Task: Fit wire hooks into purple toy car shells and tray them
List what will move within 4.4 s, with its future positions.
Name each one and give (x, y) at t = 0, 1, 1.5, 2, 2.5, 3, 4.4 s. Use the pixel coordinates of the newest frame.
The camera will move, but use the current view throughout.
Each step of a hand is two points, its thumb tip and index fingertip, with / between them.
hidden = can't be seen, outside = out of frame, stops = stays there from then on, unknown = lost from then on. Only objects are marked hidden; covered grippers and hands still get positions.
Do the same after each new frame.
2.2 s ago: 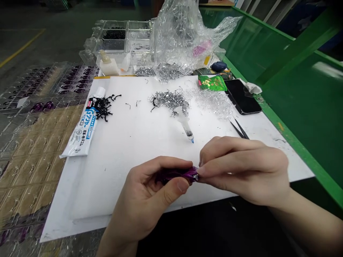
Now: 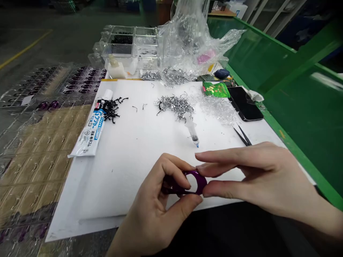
purple toy car shell: (185, 183) (181, 173) (184, 169) (189, 173) (187, 176) (189, 174) (185, 176)
small black curved hook piece: hidden (124, 100) (215, 158) (220, 167) (205, 172) (211, 170) hidden
left hand: (197, 191)/(184, 191) (196, 180)/(193, 157) (194, 174)/(191, 152) (195, 173)/(196, 156) (187, 172)/(195, 161) (195, 181)/(198, 160) (195, 181)/(194, 161)
right hand: (198, 195)/(192, 156) (133, 95)/(125, 101) (210, 168)/(222, 153) (226, 171)/(219, 174) (216, 179)/(207, 181) (202, 180)/(215, 159) (201, 186)/(199, 165)

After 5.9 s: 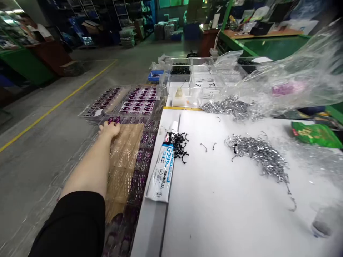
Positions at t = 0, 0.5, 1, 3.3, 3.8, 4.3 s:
purple toy car shell: (115, 121) (107, 113) hidden outside outside outside
left hand: (124, 125)/(120, 121) (121, 109)/(113, 110) outside outside outside outside

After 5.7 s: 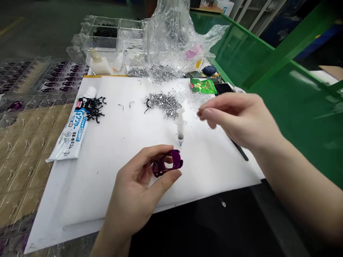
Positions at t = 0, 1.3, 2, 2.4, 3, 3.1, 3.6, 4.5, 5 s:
purple toy car shell: (167, 163) (170, 169) (165, 162) (165, 161) (167, 164) (168, 165) (168, 167) (166, 169) (171, 175)
small silver wire hook: (199, 114) (185, 165) hidden hidden hidden hidden hidden hidden hidden
small clear hook piece: hidden hidden hidden hidden (194, 138) (196, 145) (186, 163) hidden hidden
left hand: (179, 169)/(173, 150) (182, 177)/(179, 157) (172, 163)/(177, 151) (172, 158)/(176, 150) (175, 164)/(180, 154) (176, 165)/(181, 154) (178, 165)/(183, 155) (179, 172)/(180, 157) (179, 184)/(180, 166)
right hand: (196, 115)/(196, 118) (181, 178)/(178, 161) (197, 112)/(190, 117) (197, 115)/(192, 121) (199, 139)/(193, 139) (198, 146)/(191, 143) (197, 163)/(188, 165) (180, 174)/(181, 163) (185, 182)/(180, 147)

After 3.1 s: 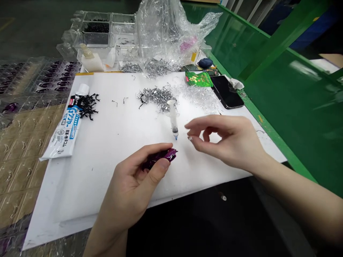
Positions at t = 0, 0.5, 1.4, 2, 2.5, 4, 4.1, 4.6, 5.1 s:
purple toy car shell: (161, 158) (162, 160) (159, 162) (164, 167) (164, 166) (149, 164) (150, 163) (152, 169) (157, 172)
small black curved hook piece: (141, 101) (141, 101) (141, 101) (141, 101) (141, 101) hidden hidden (169, 163) hidden
small clear hook piece: (190, 138) (179, 155) hidden hidden hidden hidden hidden hidden hidden
left hand: (169, 157)/(174, 147) (171, 158)/(177, 148) (173, 165)/(173, 150) (173, 177)/(173, 158) (175, 173)/(173, 156) (164, 161)/(164, 149) (165, 160)/(164, 149) (173, 178)/(161, 155) (179, 185)/(165, 158)
right hand: (193, 139)/(185, 136) (190, 155)/(180, 156) (173, 167)/(172, 155) (178, 174)/(170, 138) unknown

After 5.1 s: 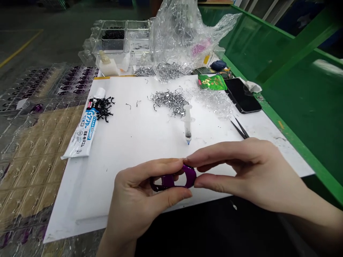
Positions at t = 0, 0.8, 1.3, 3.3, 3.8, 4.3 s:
purple toy car shell: (38, 109) (38, 109) (38, 109) hidden outside (127, 185)
right hand: (191, 191)/(184, 166) (192, 187)/(187, 132) (191, 189)/(175, 146) unknown

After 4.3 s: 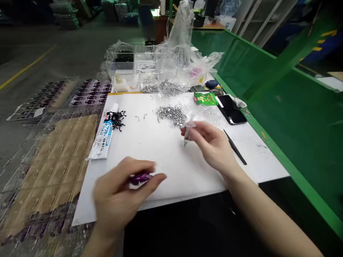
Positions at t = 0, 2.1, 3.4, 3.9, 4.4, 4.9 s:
purple toy car shell: (140, 178) (187, 169) (185, 158) (167, 161) (175, 159) (180, 160)
clear glue syringe with blue tip: (188, 133) hidden (222, 146) (189, 143) stops
left hand: (159, 170)/(152, 163) (193, 170)/(207, 164) (187, 166)/(190, 162) (160, 158)/(174, 162) (179, 165)/(172, 144) (189, 171)/(179, 149)

